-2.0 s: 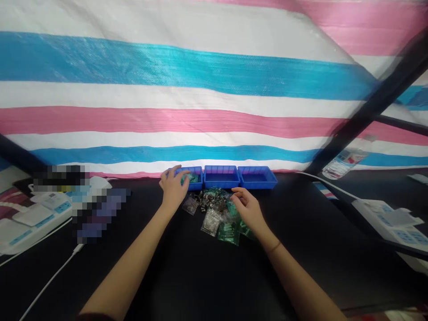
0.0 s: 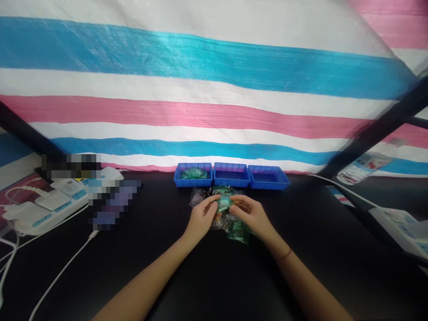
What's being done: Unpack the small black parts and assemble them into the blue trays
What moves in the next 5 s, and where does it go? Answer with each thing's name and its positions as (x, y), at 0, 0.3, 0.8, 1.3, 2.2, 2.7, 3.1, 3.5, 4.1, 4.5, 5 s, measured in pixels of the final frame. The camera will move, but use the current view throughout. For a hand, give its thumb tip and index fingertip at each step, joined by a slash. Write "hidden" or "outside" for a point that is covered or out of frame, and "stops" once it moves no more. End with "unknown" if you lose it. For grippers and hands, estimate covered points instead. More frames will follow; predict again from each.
green bag of small parts: (224, 203) (224, 202) (227, 205) (225, 205) (228, 199) (227, 201) (221, 193) (200, 171) hidden hidden hidden
green bag of small parts: (237, 231) (237, 231) (237, 231) (237, 231) (237, 231) (237, 231) (237, 231) (237, 231) (236, 230) (237, 226) (221, 208)
left hand: (217, 202)/(220, 197) (222, 208)/(222, 197) (216, 202)/(221, 193) (223, 210)/(225, 200) (222, 208)/(221, 194) (223, 209)/(223, 194) (215, 198)/(213, 185) (200, 171)/(201, 164) (225, 226)/(230, 209) (221, 218)/(227, 207) (218, 210)/(220, 196)
right hand: (231, 208)/(229, 199) (232, 206)/(231, 197) (240, 204)/(235, 206) (234, 206)/(232, 202) (238, 206)/(232, 206) (230, 209)/(229, 196) (234, 203)/(233, 191) (238, 200)/(236, 193) (236, 244)/(239, 229) (237, 226)/(236, 230) (234, 215)/(227, 210)

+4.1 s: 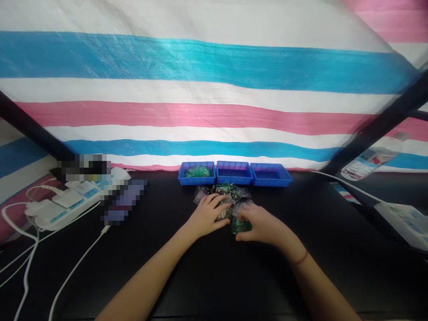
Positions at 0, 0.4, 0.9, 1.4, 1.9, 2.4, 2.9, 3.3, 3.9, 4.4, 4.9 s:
green bag of small parts: (239, 226) (240, 221) (224, 203) (223, 202) (224, 202) (225, 203) (227, 202) (224, 202) (222, 193) (200, 173) hidden
left hand: (228, 222)/(233, 205) (224, 214)/(230, 204) (221, 205)/(222, 193) (220, 204)/(220, 190) (215, 199)/(219, 191) (222, 207)/(222, 197) (217, 202)/(217, 189) (223, 207)/(220, 193) (214, 193)/(213, 186) (191, 173)/(191, 170) (227, 194)/(229, 187)
right hand: (239, 238)/(242, 224) (240, 222)/(239, 225) (236, 210)/(229, 205) (230, 207)/(227, 199) (234, 205)/(232, 206) (230, 206)/(229, 195) (236, 204)/(234, 204) (235, 204)/(229, 200) (235, 202)/(233, 190) (251, 189)/(250, 187) (246, 198)/(243, 194)

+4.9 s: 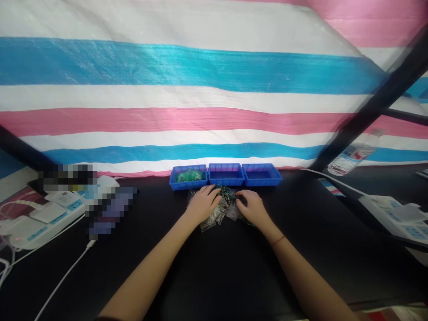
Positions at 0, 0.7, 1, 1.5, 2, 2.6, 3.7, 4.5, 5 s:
green bag of small parts: (223, 193) (220, 192) (219, 193) (219, 197) (223, 200) (220, 201) (222, 201) (219, 202) (220, 204)
left hand: (220, 197)/(222, 189) (216, 193)/(215, 190) (213, 188)/(214, 188) (214, 196)/(212, 197) (218, 202)/(216, 191) (218, 204)/(219, 201) (218, 207)/(217, 197) (207, 206)/(215, 199) (216, 209)/(217, 203)
right hand: (239, 199)/(236, 195) (236, 201)/(233, 197) (235, 202)/(231, 199) (227, 204)/(226, 199) (236, 200)/(230, 200) (226, 206)/(226, 192) (226, 207)/(224, 195) (232, 206)/(220, 206) (226, 205)/(223, 204)

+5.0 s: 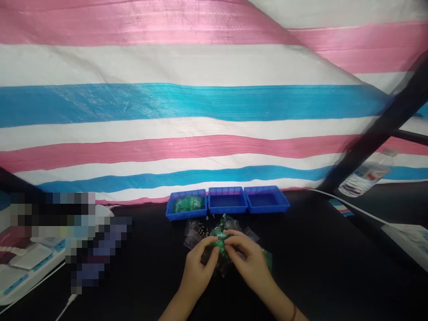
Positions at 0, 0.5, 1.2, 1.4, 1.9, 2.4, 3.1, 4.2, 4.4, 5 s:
green bag of small parts: (220, 242) (187, 202) hidden hidden hidden hidden hidden hidden hidden hidden
green bag of small parts: (267, 259) (267, 259) (255, 259) (254, 260) (229, 240) (223, 253) (222, 240) stops
left hand: (215, 249)/(217, 240) (177, 207)/(177, 199) (211, 261)/(213, 232) (214, 261)/(217, 232) (218, 253)/(220, 234) (216, 261)/(221, 235) (215, 250)/(218, 233) (215, 255)/(215, 229) (217, 258)/(219, 232) (216, 250)/(217, 229)
right hand: (227, 246)/(223, 244) (250, 227)/(246, 224) (251, 257)/(248, 243) (251, 248)/(248, 238) (237, 232)/(237, 228) (231, 249)/(230, 249) (226, 247)/(227, 228) (231, 246)/(228, 246) (234, 246)/(227, 250) (227, 250)/(223, 232)

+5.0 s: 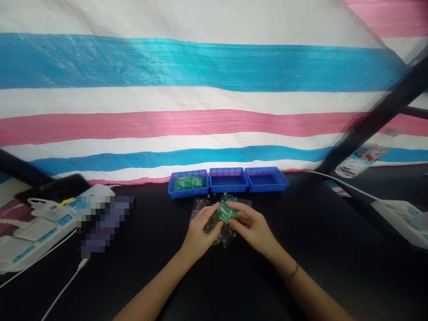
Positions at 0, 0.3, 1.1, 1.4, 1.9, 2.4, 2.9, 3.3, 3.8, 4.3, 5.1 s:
green bag of small parts: (225, 213) (219, 204) (190, 182) hidden hidden hidden hidden hidden hidden hidden hidden
green bag of small parts: hidden hidden (226, 202) (227, 203) (227, 201) (218, 208) (218, 212) (218, 213) (221, 213) (219, 211) (223, 211)
left hand: (220, 222)/(221, 203) (211, 210)/(211, 193) (222, 224)/(223, 206) (223, 226)/(224, 207) (220, 223)/(220, 207) (210, 213)/(214, 201) (213, 215)/(215, 202) (217, 219)/(216, 200) (209, 212)/(212, 197) (217, 218)/(214, 201) (216, 216)/(216, 200)
right hand: (230, 221)/(227, 206) (234, 217)/(231, 201) (236, 198)/(231, 196) (232, 200)/(229, 196) (232, 197)/(232, 195) (228, 219)/(220, 222) (227, 214)/(223, 209) (225, 217)/(222, 205) (233, 213)/(226, 214) (225, 216)/(222, 206) (233, 214)/(224, 215)

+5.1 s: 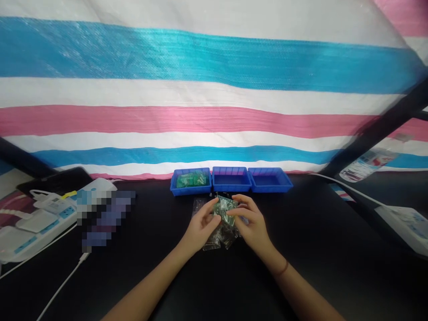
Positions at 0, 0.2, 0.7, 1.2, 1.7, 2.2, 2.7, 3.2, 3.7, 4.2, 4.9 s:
green bag of small parts: (225, 210) (222, 208) (221, 208) (196, 179) stops
green bag of small parts: hidden hidden hidden hidden hidden (223, 218) (220, 216) (227, 207) (219, 205) (219, 209) (224, 220)
clear bags of silver screws: (219, 235) (219, 235) (219, 235) (219, 235) (222, 224) (207, 215) (205, 221) (208, 230) (208, 230) (208, 230) hidden
clear purplish plastic bag: (245, 226) (245, 226) (245, 226) (245, 226) (238, 221) (241, 222) (243, 205) (243, 205) hidden hidden hidden
left hand: (219, 216)/(218, 199) (219, 216)/(217, 200) (218, 216)/(217, 200) (189, 181)/(186, 172) (223, 236)/(223, 207) (214, 217)/(217, 209) (203, 205)/(208, 201) (203, 207)/(209, 200) (208, 215)/(208, 197) (210, 215)/(210, 202) (213, 222)/(218, 206)
right hand: (237, 214)/(227, 215) (237, 210)/(228, 206) (227, 217)/(224, 202) (249, 199)/(247, 194) (229, 236)/(225, 211) (236, 207)/(233, 194) (224, 228)/(224, 225) (238, 205)/(235, 207) (231, 217)/(226, 215) (225, 219)/(223, 205) (236, 216)/(228, 221)

